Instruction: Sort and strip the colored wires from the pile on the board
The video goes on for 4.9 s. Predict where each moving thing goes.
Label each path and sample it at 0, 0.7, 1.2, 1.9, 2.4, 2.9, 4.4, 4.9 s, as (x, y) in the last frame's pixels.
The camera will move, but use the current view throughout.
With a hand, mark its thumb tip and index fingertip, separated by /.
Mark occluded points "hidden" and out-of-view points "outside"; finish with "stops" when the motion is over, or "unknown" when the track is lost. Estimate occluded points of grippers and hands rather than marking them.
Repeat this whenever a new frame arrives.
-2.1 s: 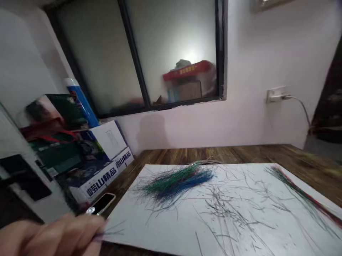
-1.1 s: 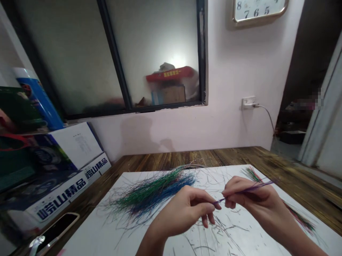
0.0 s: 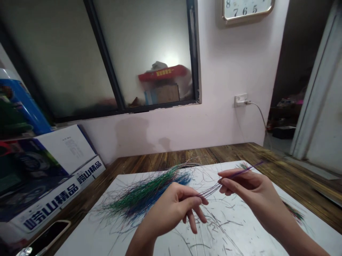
small bunch of purple wires: (229, 178) (227, 179) (228, 178) (229, 180) (229, 181) (235, 190) hidden hidden
left hand: (201, 201)/(210, 212) (209, 201)/(216, 214) (212, 200)/(218, 212) (215, 203)/(221, 222) (211, 204)/(213, 225) (215, 200)/(221, 213) unknown
right hand: (221, 180)/(219, 177) (219, 183)/(215, 179) (215, 187)/(212, 182) (214, 196)/(219, 197) (222, 187)/(222, 190) (219, 196)/(216, 202) (153, 207)/(150, 202) (197, 214)/(185, 214)

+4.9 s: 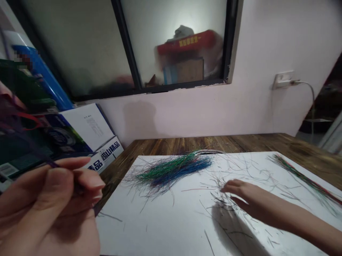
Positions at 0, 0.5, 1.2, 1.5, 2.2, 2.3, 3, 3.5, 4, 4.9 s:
small bunch of purple wires: hidden hidden (216, 122) (224, 138) (238, 150) (250, 148) (305, 164) (312, 165) (336, 172) outside
short thin wire piece: hidden hidden (217, 188) (220, 192) (256, 164) (262, 165) (306, 175) (304, 178) (311, 184) (332, 200)
right hand: (235, 199)/(219, 197) (251, 219)/(243, 221) (227, 209)/(216, 198) (232, 209)/(220, 196) (260, 175)/(263, 174) (266, 167)/(277, 169) (316, 172)/(339, 181) (310, 180)/(301, 174) (311, 183)/(314, 187) (334, 199)/outside

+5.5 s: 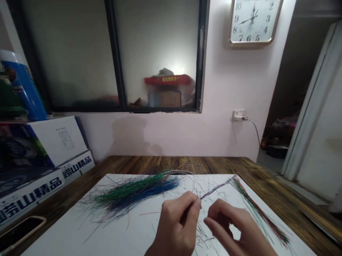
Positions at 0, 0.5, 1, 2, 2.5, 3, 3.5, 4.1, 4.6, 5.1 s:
small bunch of purple wires: (208, 193) (213, 201) (212, 210) (210, 210) (209, 211) (211, 212) stops
left hand: (198, 203)/(200, 223) (198, 214)/(206, 208) (202, 217)/(209, 221) (208, 212)/(204, 231) (209, 209)/(205, 231) (209, 209)/(208, 232) (209, 209)/(207, 233) (210, 212)/(203, 234) (208, 206)/(202, 227) (208, 205)/(208, 223)
right hand: (207, 219)/(212, 230) (225, 213)/(218, 211) (220, 214)/(214, 216) (215, 214)/(214, 223) (216, 213)/(212, 221) (218, 219)/(213, 220) (219, 215)/(213, 220) (218, 217)/(213, 222) (218, 217)/(213, 220) (218, 214)/(214, 217)

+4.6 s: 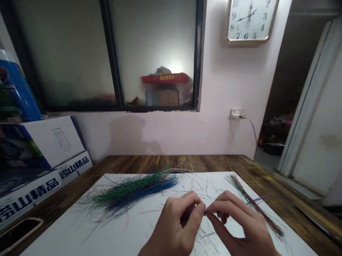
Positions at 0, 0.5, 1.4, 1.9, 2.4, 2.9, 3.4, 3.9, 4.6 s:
small bunch of purple wires: (208, 211) (209, 210) (210, 210) (208, 211) (209, 211) (212, 212) (206, 213) (213, 216) (225, 219)
left hand: (204, 204)/(199, 225) (205, 203)/(205, 220) (211, 205)/(204, 217) (207, 202)/(203, 217) (210, 203)/(205, 218) (204, 201)/(202, 216) (204, 201)/(204, 216) (208, 205)/(204, 219) (213, 208)/(204, 220)
right hand: (215, 214)/(209, 217) (215, 211)/(210, 214) (212, 213)/(208, 215) (211, 214)/(205, 218) (210, 213)/(201, 209) (214, 219)/(203, 222) (210, 216)/(206, 220) (218, 224)/(208, 233) (216, 223)/(209, 232)

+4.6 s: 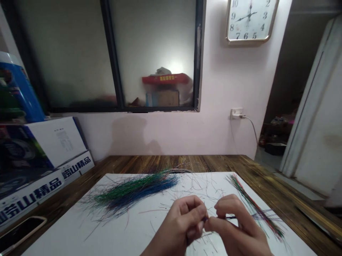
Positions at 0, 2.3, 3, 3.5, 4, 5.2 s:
small bunch of purple wires: (222, 218) (216, 220) (207, 213) (206, 221) (211, 219) (220, 228)
left hand: (211, 207)/(202, 219) (205, 207)/(200, 220) (203, 212)/(204, 224) (208, 206)/(202, 224) (207, 208)/(203, 229) (211, 210)/(202, 224)

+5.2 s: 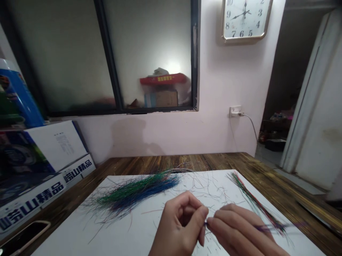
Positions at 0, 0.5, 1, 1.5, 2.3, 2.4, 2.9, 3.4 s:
small bunch of purple wires: (222, 225) (214, 221) (213, 222) (211, 220) (212, 216) (213, 216) (214, 213) (215, 216)
left hand: (212, 207)/(204, 222) (210, 205)/(203, 221) (211, 208)/(206, 216) (206, 204)/(198, 198) (203, 219)/(205, 224) (203, 219)/(207, 221) (201, 222)/(213, 212) (200, 218)/(214, 217)

